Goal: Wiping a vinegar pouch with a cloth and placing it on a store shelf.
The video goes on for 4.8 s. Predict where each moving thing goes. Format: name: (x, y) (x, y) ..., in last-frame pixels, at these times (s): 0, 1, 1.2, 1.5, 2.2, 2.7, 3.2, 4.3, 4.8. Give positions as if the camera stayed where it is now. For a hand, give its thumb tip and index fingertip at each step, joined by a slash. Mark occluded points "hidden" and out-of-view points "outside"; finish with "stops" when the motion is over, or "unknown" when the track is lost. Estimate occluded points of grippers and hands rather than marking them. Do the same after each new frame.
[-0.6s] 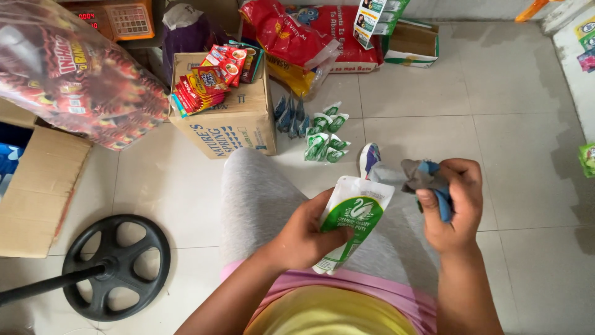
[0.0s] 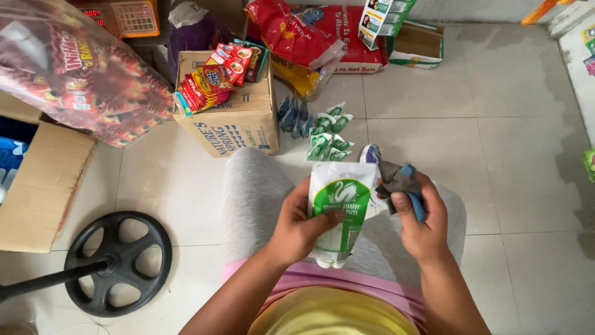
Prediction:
green and white vinegar pouch: (340, 212) (344, 186) (329, 189) (330, 185) (343, 204) (342, 193) (341, 197) (348, 221) (349, 221)
gray and blue cloth: (400, 186) (386, 198) (369, 205) (402, 209) (360, 191) (345, 244) (337, 255) (359, 199) (359, 204)
left hand: (340, 214)/(340, 180) (294, 157)/(344, 134) (285, 154)/(326, 123) (287, 149)/(325, 121) (318, 159)/(354, 146) (318, 158)/(352, 149) (321, 158)/(351, 154) (331, 175)/(356, 174) (330, 175)/(361, 171)
right hand: (390, 196)/(397, 175) (363, 222)/(368, 176) (363, 238)/(356, 188) (416, 215)/(397, 206) (340, 202)/(350, 174) (342, 260)/(340, 229) (345, 266)/(335, 238) (354, 201)/(361, 176) (347, 218)/(352, 191)

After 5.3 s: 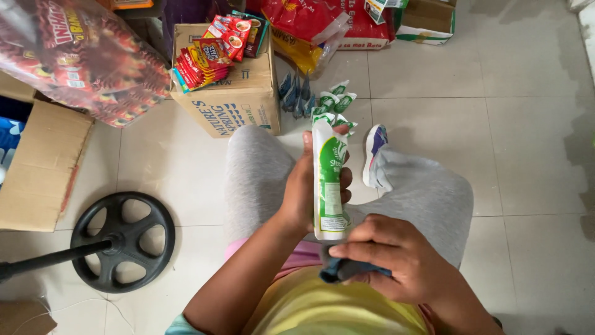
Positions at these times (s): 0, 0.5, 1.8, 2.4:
green and white vinegar pouch: (330, 181) (336, 186) (339, 179) (359, 207)
gray and blue cloth: (346, 267) (383, 199) (375, 207) (379, 184)
left hand: (303, 136)/(345, 129) (329, 158)/(362, 120) (309, 145)/(364, 142) (338, 178)/(382, 184)
right hand: (346, 278)/(335, 248) (395, 199)/(383, 178) (366, 219)/(375, 197) (379, 182)/(377, 161)

